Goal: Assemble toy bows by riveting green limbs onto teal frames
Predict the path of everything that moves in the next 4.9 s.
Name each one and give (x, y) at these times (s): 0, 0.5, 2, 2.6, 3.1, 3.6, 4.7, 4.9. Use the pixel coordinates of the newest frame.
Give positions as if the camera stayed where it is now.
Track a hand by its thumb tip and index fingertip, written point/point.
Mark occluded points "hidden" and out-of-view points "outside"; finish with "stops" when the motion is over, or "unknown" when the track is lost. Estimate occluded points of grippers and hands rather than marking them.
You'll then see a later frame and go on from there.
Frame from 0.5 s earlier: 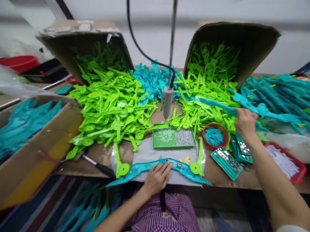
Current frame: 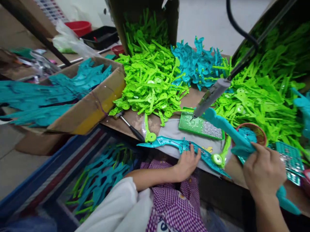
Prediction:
teal bow frame cover: (245, 147) (209, 165) (185, 146) stops
right hand: (256, 155)/(255, 142) (213, 157)/(214, 157) (219, 172)/(219, 154) (221, 170)/(217, 156) (210, 161)/(207, 150) (208, 160)/(205, 151) (208, 161)/(205, 151) (206, 161)/(204, 151)

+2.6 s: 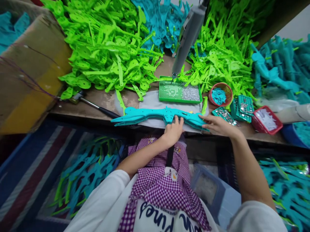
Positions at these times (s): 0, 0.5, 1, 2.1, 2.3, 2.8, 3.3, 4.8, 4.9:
left hand: (183, 130)/(182, 118) (183, 131)/(182, 118) (183, 133)/(182, 119) (144, 123)/(145, 112) (155, 118)/(157, 111) stops
right hand: (202, 126)/(197, 117) (192, 121)/(189, 113) (191, 121)/(187, 115) (191, 123)/(187, 116) (189, 123)/(186, 115) (189, 112)/(186, 107) (227, 103)/(226, 104) (195, 109)/(192, 107) (192, 108)/(190, 107)

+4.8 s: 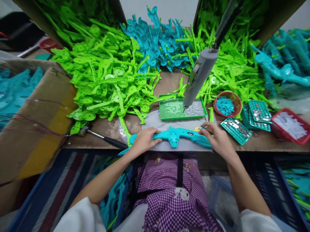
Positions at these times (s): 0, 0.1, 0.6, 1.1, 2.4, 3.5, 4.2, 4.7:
gray corded electric screwdriver: (200, 76) (200, 76) (200, 76) (200, 76) (190, 87) (207, 81) (214, 113) (202, 114)
right hand: (200, 130)/(197, 125) (197, 130)/(195, 127) (187, 131)/(186, 132) (187, 134)/(186, 134) (173, 88)/(177, 86) (196, 81)/(189, 81) (200, 115)/(194, 112) (187, 118)/(185, 117)

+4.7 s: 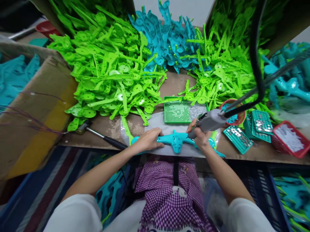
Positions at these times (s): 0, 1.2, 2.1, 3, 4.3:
gray corded electric screwdriver: (208, 122) (199, 49) (199, 49) (199, 49) (188, 81)
right hand: (195, 127)/(192, 125) (188, 130)/(187, 130) (193, 140)/(189, 135) (191, 139)/(189, 134) (176, 80)/(180, 76)

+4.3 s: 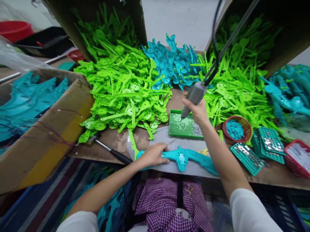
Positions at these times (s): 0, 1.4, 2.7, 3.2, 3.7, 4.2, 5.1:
gray corded electric screwdriver: (193, 99) (217, 94) (228, 143) (240, 120) (199, 105) (204, 105) (242, 149)
right hand: (183, 99)/(186, 95) (211, 97)/(195, 102) (220, 152)/(207, 146) (230, 124)/(212, 120) (193, 107)/(187, 109) (197, 105)/(190, 106) (232, 158)/(217, 149)

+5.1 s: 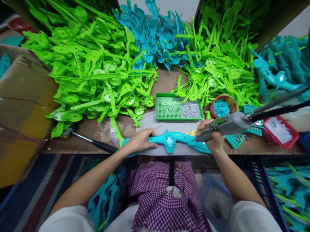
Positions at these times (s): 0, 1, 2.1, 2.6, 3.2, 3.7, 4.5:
gray corded electric screwdriver: (224, 126) (170, 71) (232, 90) (258, 132) (239, 129) (204, 76) (187, 72)
right hand: (213, 135)/(201, 129) (164, 68)/(161, 75) (221, 92)/(203, 94) (242, 134)/(225, 127) (226, 133)/(216, 130) (200, 80)/(191, 85) (181, 71)/(178, 77)

